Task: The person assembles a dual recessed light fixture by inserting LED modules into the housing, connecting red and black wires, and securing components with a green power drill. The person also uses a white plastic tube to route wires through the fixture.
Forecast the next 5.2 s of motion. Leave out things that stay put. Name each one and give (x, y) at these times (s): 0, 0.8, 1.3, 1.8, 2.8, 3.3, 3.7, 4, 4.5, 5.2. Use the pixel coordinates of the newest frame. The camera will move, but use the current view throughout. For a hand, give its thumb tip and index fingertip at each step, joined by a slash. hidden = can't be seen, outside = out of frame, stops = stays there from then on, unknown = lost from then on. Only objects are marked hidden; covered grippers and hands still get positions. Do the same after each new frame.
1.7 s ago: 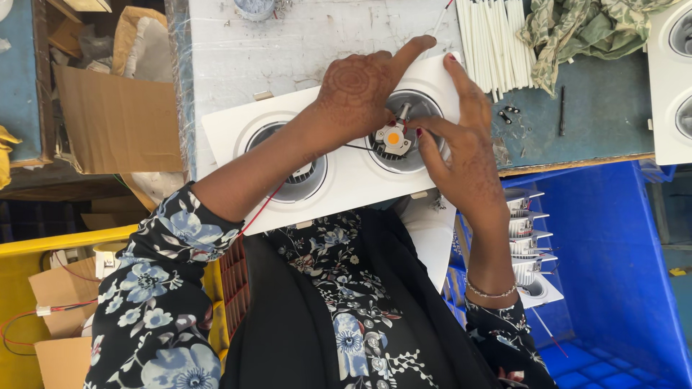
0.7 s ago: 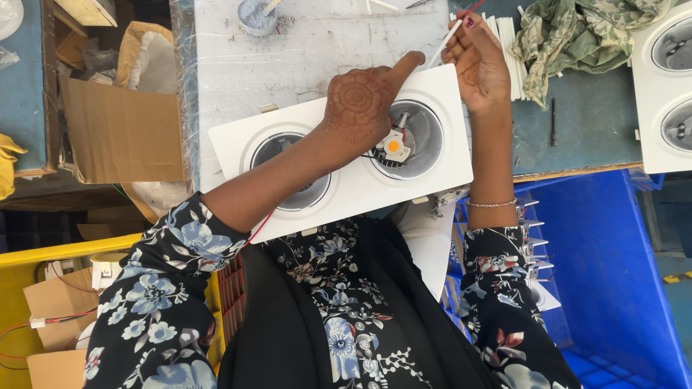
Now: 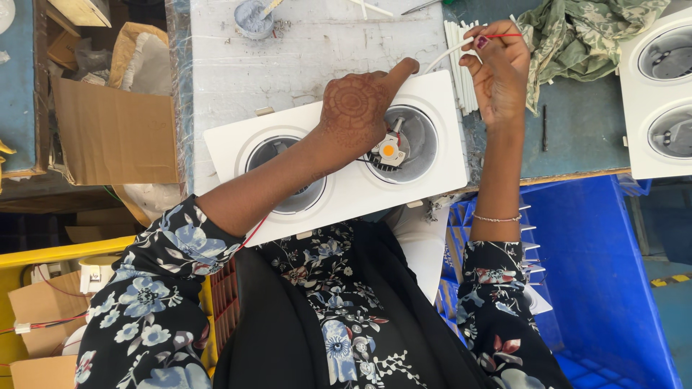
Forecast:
red wire with white sleeve: (456, 48) (468, 55) (435, 49) stops
left hand: (383, 116)/(410, 66) (382, 117)/(414, 66) (372, 131)/(423, 60) (378, 137)/(424, 61) (384, 130)/(426, 61) (382, 156)/(364, 164) (376, 157)/(371, 155) (377, 158)/(385, 149) (377, 156)/(383, 152) (368, 151)/(376, 139)
right hand: (482, 40)/(486, 34) (504, 28)/(514, 16) (510, 49)/(563, 11) (366, 204)/(382, 158) (388, 179)/(395, 149) (422, 113)/(439, 102) (420, 149)/(413, 138) (419, 155)/(405, 140) (403, 155)/(403, 142) (396, 154)/(394, 139)

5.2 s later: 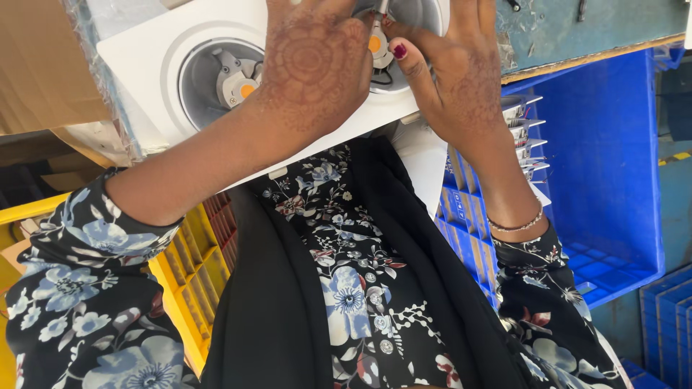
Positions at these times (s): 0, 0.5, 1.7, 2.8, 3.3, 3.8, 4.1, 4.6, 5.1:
white dual recessed light fixture: (303, 65) (297, 54) (293, 57) (303, 52) (305, 51) (303, 52) (302, 52) (313, 34) (302, 42)
small black clip: hidden hidden hidden hidden hidden hidden hidden (525, 24) outside
left hand: (355, 46)/(366, 25) (357, 41)/(360, 31) (363, 38)/(355, 51) (368, 18)/(354, 39) (367, 14)/(354, 38) (368, 10)/(355, 34) (366, 12)/(362, 29) outside outside
right hand: (397, 44)/(392, 23) (391, 39)/(395, 28) (405, 48)/(388, 29) outside outside outside outside (525, 30)/(539, 20) outside

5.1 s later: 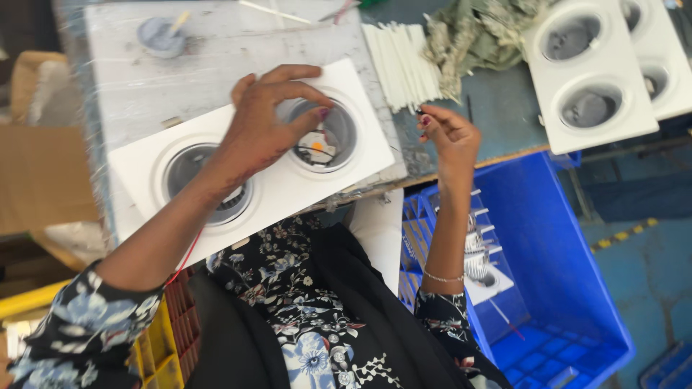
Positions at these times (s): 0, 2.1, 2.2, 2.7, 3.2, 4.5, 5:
green power drill: hidden outside outside (414, 16) (405, 24) (384, 30) (395, 16)
left hand: (325, 117)/(328, 108) (314, 113)/(317, 103) (316, 117)/(319, 106) (314, 126)/(317, 118) (322, 135)/(320, 119) (316, 117)/(319, 116) (311, 127)/(307, 139)
right hand: (424, 117)/(422, 107) outside outside outside/(415, 16) (497, 6)/(406, 18) (461, 3)/(382, 10) outside/(385, 13)

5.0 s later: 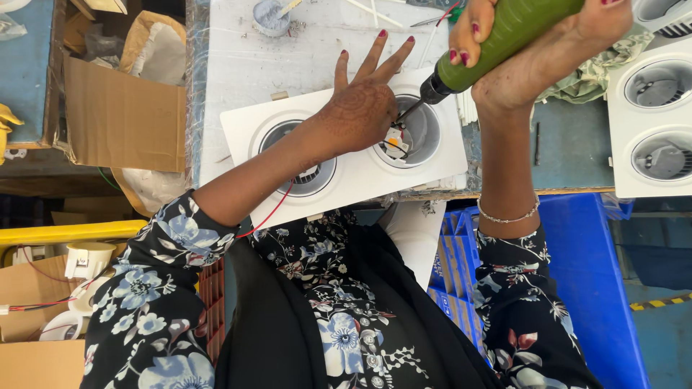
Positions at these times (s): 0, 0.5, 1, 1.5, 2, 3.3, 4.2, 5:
green power drill: (508, 30) (504, 35) (486, 35) (462, 38) (464, 33) (532, 31) (493, 23) (493, 44)
right hand: (602, 21)/(495, 26) (589, 21)/(488, 33) (569, 20)/(472, 28) (533, 29)/(451, 15) (534, 7)/(455, 15) (537, 30)/(510, 13) outside (510, 7)/outside

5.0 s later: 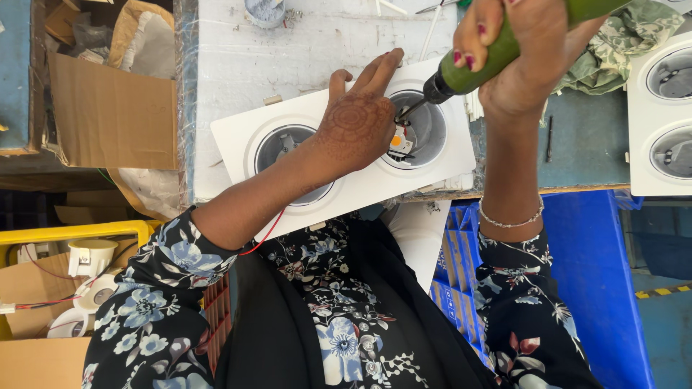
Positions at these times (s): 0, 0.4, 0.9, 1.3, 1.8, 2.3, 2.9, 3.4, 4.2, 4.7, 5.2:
white dual recessed light fixture: (346, 148) (346, 148) (346, 148) (346, 148) (346, 148) (346, 148) (372, 143) (361, 134) (393, 169) (607, 172) (429, 159)
red wire with white sleeve: (431, 32) (431, 32) (431, 32) (431, 32) (431, 32) (431, 32) (431, 32) (431, 32) (519, 72) hidden hidden
green power drill: (508, 38) (505, 44) (503, 48) outside (550, 30) outside hidden hidden hidden hidden hidden
black wire: hidden hidden hidden hidden hidden hidden (386, 147) (366, 134) (396, 177) (421, 170) (442, 164)
left hand: (384, 125)/(373, 135) (384, 126)/(373, 136) (385, 126)/(374, 135) (387, 121)/(379, 125) (389, 126)/(380, 130) (389, 125)/(405, 108) (375, 131)/(388, 83) (264, 198)/(238, 162) (315, 240)/(304, 183) (408, 177)/(379, 85) (358, 185)/(318, 102)
right hand: outside (538, 7)/outside (524, 16)/outside outside outside outside (485, 119)/(491, 93) (456, 134)/(444, 128) (451, 166)/(447, 157) (567, 224)/(560, 207) (492, 190)/(490, 175)

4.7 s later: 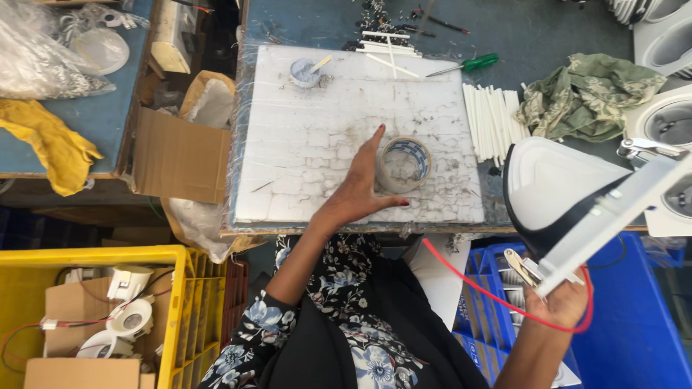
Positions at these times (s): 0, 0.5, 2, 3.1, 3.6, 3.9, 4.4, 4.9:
white dual recessed light fixture: (605, 211) (428, 194) (387, 183) (395, 181) (387, 189) (403, 179) (403, 184) (408, 185)
red wire with white sleeve: hidden hidden (463, 108) (472, 91) (475, 106) (480, 95) (475, 107) (476, 104)
black wire: (412, 192) (433, 190) (380, 177) (400, 190) (388, 164) (369, 149) (361, 166) (358, 165)
left hand: (407, 205)/(380, 128) (362, 209)/(331, 142) (317, 187)/(308, 141) (316, 188)/(307, 145) (320, 180)/(315, 148) (326, 173)/(325, 151) (328, 176)/(328, 151) (329, 179)/(331, 155)
right hand: (574, 262)/(565, 246) (490, 223)/(488, 212) (408, 188)/(395, 182) (446, 144)/(423, 132) (422, 159)/(406, 160) (376, 171)/(387, 180) (366, 178)/(371, 179) (366, 182)/(375, 187)

